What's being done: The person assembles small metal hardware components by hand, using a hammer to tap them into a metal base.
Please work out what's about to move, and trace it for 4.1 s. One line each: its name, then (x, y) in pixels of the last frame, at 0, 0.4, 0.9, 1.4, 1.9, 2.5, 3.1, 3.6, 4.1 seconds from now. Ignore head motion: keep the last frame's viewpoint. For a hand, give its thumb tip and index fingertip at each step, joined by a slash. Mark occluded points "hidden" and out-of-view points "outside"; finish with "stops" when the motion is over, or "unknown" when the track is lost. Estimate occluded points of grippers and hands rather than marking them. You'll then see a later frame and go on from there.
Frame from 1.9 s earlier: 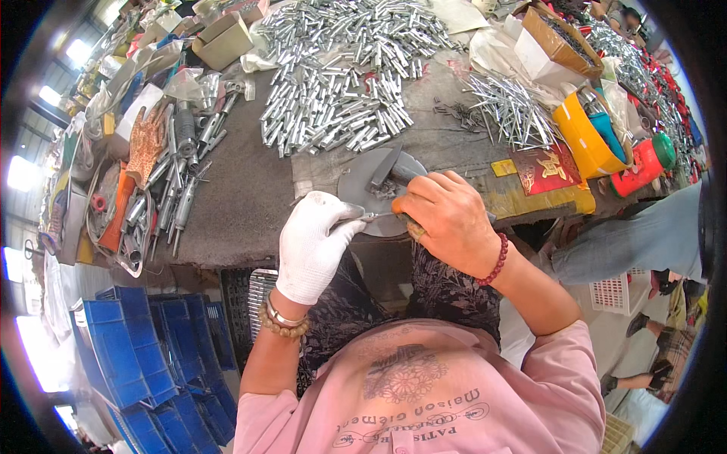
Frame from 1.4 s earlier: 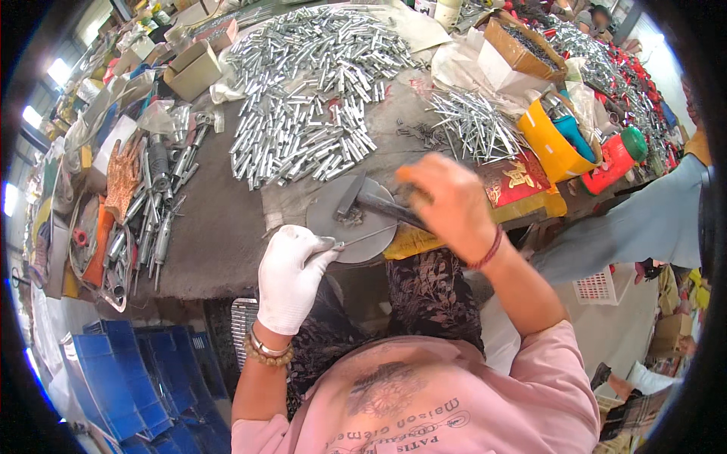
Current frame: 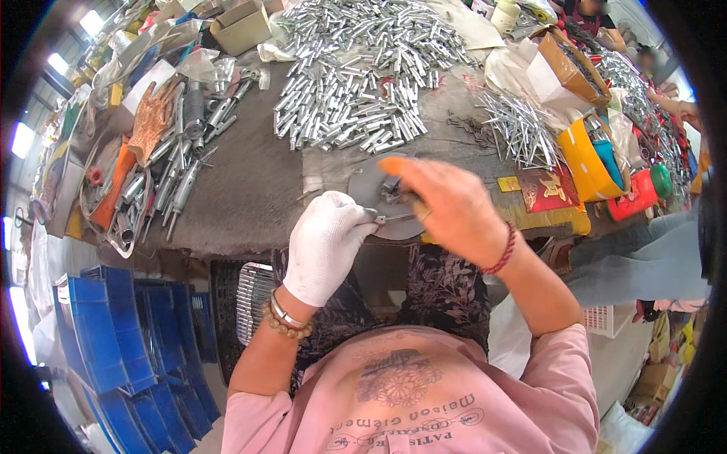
small dark hammer: (402, 182) (402, 182) (402, 182) (402, 182) (402, 182) (429, 190) (420, 197) (414, 210) (423, 181)
thin silver metal rod: (400, 217) (386, 222) hidden hidden hidden (407, 215) (409, 215) (402, 217) (405, 240)
right hand: (418, 197)/(387, 166) (400, 219)/(380, 167) (395, 223)/(366, 191) (399, 215)/(363, 180) (390, 226)/(363, 176) (432, 208)/(419, 168) (461, 225)/(432, 195) (449, 236)/(424, 210) (425, 259)/(424, 240)

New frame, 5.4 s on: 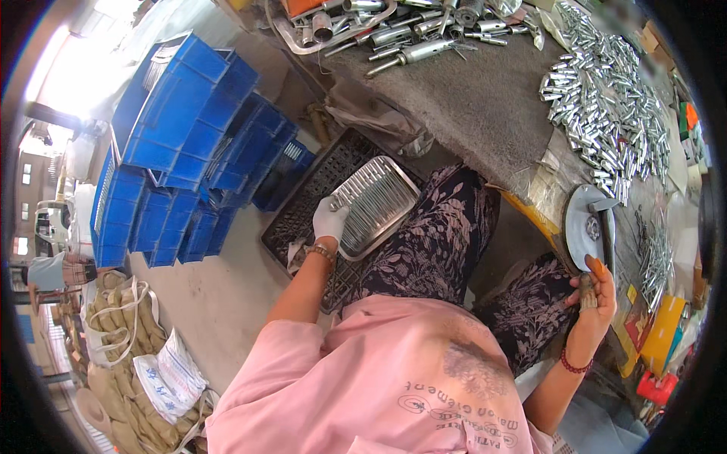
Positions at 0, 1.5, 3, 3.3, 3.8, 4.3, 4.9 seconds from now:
short silver metal sleeve: hidden (578, 189) (563, 230) (563, 229) (560, 228) (561, 230) (565, 232)
left hand: (347, 207)/(333, 197) (565, 187)/(573, 178) (551, 227)/(561, 220) stops
right hand: (585, 281)/(592, 258) (640, 314)/(644, 307) (583, 270)/(586, 264) (584, 266)/(585, 260) (635, 265)/(639, 258) (631, 257)/(635, 251) (588, 252)/(592, 238)

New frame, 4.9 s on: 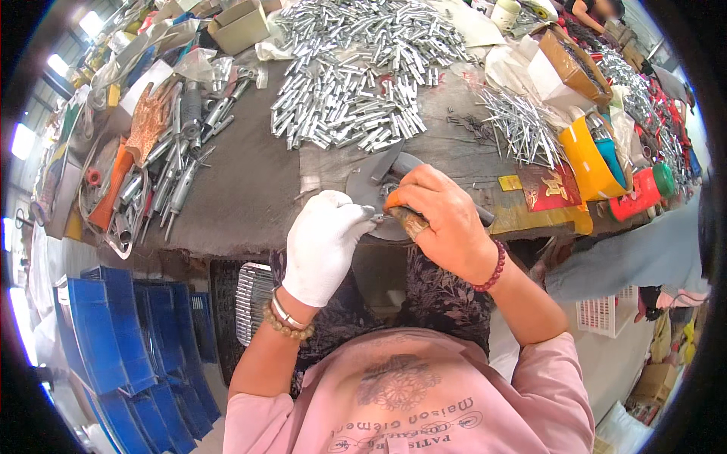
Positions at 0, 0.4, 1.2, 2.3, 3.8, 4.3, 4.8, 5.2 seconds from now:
small dark hammer: (409, 166) (409, 166) (423, 198) (421, 182) stops
thin silver metal rod: (391, 217) (395, 216) (406, 214) (387, 250) hidden hidden hidden hidden
short silver metal sleeve: hidden hidden hidden hidden hidden hidden (324, 136) (326, 198)
left hand: (365, 227)/(366, 214) (361, 230)/(362, 218) (365, 227)/(363, 215) (355, 245)/(344, 212) (246, 316)/(234, 318) (271, 191)/(263, 174) (318, 140)/(315, 130) (308, 199)/(305, 172)
right hand: (407, 213)/(396, 203) (397, 218)/(386, 208) (456, 234)/(439, 197) (409, 285)/(394, 267) (399, 284)/(380, 271) (384, 301)/(363, 286) (440, 275)/(431, 252) (534, 153)/(538, 131)

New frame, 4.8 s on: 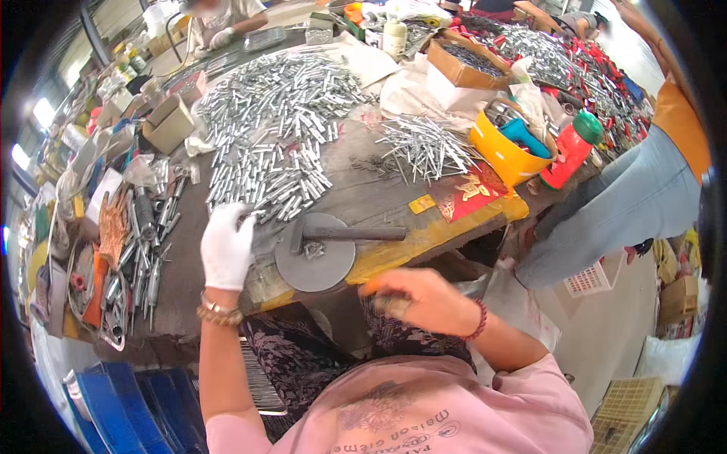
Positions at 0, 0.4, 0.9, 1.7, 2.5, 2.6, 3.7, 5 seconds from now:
short silver metal sleeve: (254, 213) (263, 268) (262, 276) (306, 260) (304, 265) (303, 265) (302, 274) (302, 276)
thin silver metal rod: hidden hidden hidden (309, 368) (371, 271) (403, 231) (315, 266) (329, 263)
left hand: (250, 219)/(247, 211) (249, 272)/(242, 250) (257, 274)/(254, 252) (304, 269)/(299, 261) (303, 274)/(298, 264) (302, 274)/(298, 266) (298, 283)/(296, 271) (302, 282)/(296, 271)
right hand: (380, 305)/(367, 288) (449, 163)/(447, 141) (446, 171)/(445, 142) (332, 344)/(318, 325) (394, 270)/(388, 259) (422, 232)/(415, 224) (345, 265)/(336, 263) (401, 183)/(399, 173)

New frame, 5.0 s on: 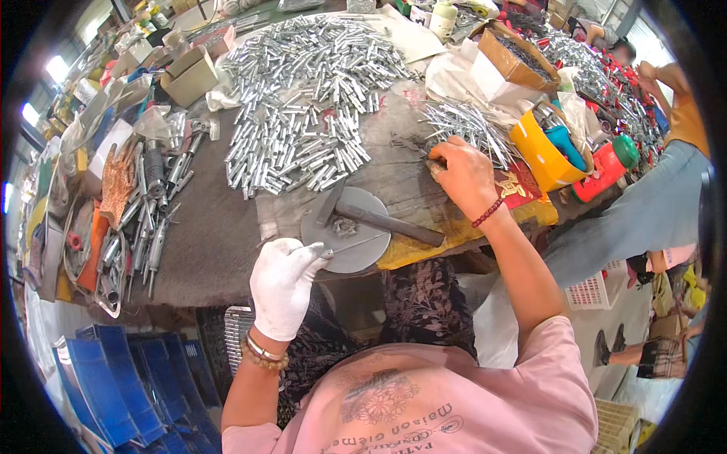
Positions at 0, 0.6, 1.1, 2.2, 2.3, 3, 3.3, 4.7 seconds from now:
small dark hammer: (371, 219) (371, 219) (371, 219) (365, 243) (360, 241) (359, 247) (368, 214) (376, 213)
short silver metal sleeve: (325, 254) (331, 251) (329, 249) (328, 251) (326, 252) (327, 251) (331, 248) (247, 334)
thin silver metal rod: (357, 244) (344, 248) hidden hidden hidden hidden (360, 240) (282, 355)
left hand: (323, 261)/(319, 248) (322, 260)/(322, 245) (321, 261)/(321, 246) (322, 260)/(323, 245) (320, 260)/(321, 245) (325, 259)/(322, 249) (322, 258)/(322, 246) (257, 342)/(235, 336)
right hand: (436, 168)/(435, 157) (361, 249)/(350, 235) (350, 251)/(337, 243) (410, 255)/(384, 231) (403, 258)/(375, 237) (404, 260)/(375, 237) (404, 235)/(375, 205) (365, 331)/(336, 301)

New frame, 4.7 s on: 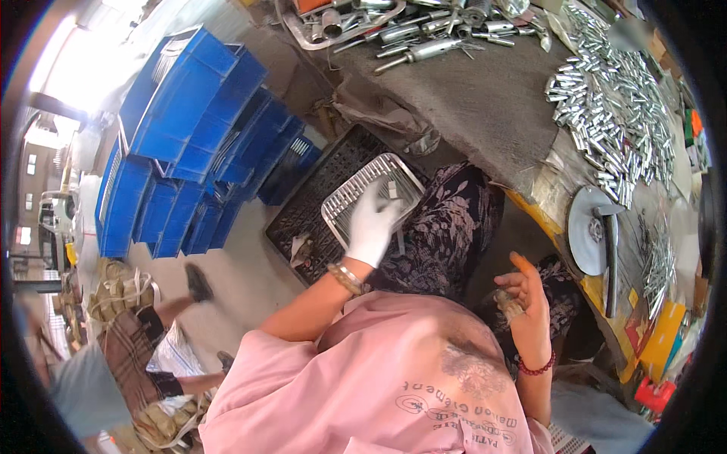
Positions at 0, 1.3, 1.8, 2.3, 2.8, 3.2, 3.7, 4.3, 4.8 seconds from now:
short silver metal sleeve: hidden hidden hidden (563, 195) (566, 220) stops
thin silver metal rod: hidden hidden hidden hidden hidden (606, 248) (621, 276) (581, 241) (579, 243)
thin silver metal rod: hidden hidden hidden hidden hidden (609, 222) (624, 256) (632, 256) (632, 256)
left hand: (396, 204)/(378, 180) (531, 126)/(541, 106) (551, 119)/(561, 117) (557, 195)/(565, 188) (558, 223)/(565, 212) (558, 226)/(565, 217) (557, 227)/(567, 217) (554, 225)/(564, 217) (552, 221)/(562, 215)
right hand: (497, 299)/(510, 256) (490, 304)/(498, 276) (533, 331)/(542, 300) (642, 301)/(651, 287) (622, 310)/(640, 284) (601, 258)/(611, 247) (630, 294)/(636, 281) (586, 270)/(592, 254) (586, 267)/(591, 259)

